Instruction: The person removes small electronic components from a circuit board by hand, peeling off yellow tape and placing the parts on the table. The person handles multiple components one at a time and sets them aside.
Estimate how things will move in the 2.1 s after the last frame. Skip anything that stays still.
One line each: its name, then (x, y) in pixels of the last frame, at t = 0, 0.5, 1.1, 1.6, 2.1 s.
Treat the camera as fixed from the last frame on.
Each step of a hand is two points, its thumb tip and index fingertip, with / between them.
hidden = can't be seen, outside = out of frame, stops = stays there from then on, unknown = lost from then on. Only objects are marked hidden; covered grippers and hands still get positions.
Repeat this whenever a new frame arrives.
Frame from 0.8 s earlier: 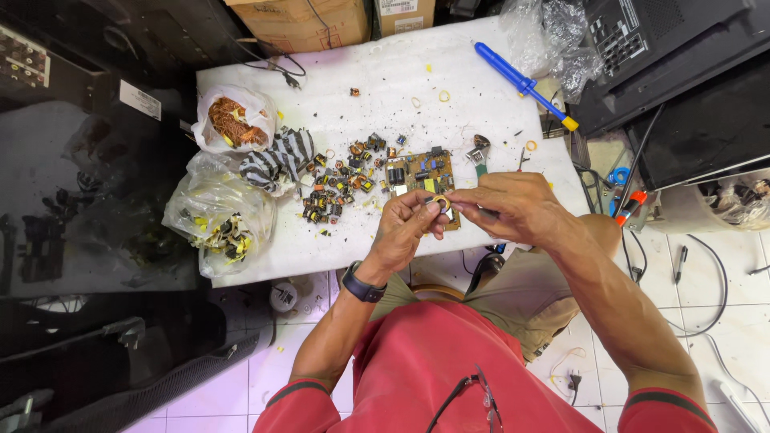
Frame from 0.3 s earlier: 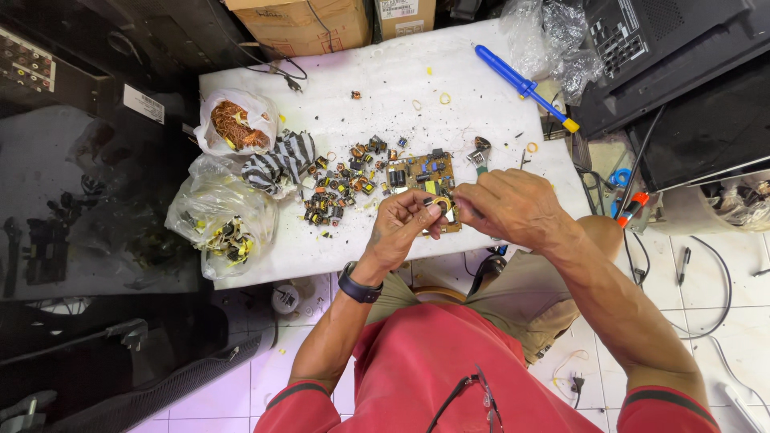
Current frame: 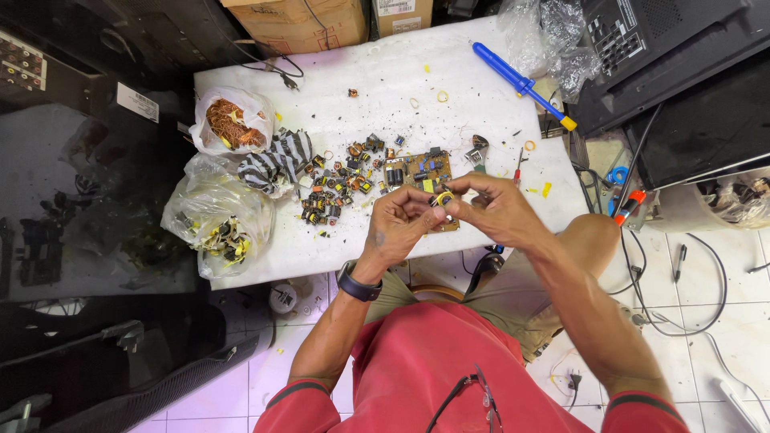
small transformer with yellow tape: (442, 198) (447, 201) (447, 192) (431, 187) (428, 186)
small thin metal blade: (476, 202) (474, 194) (472, 186) (493, 185) hidden
left hand: (444, 212)/(439, 202) (437, 203)/(442, 200) (435, 195)/(443, 195) (427, 187)/(439, 190) (417, 188)/(429, 184)
right hand: (449, 205)/(444, 191) (452, 195)/(449, 198) (459, 183)/(458, 182) (469, 172)/(465, 165) (494, 181)/(498, 173)

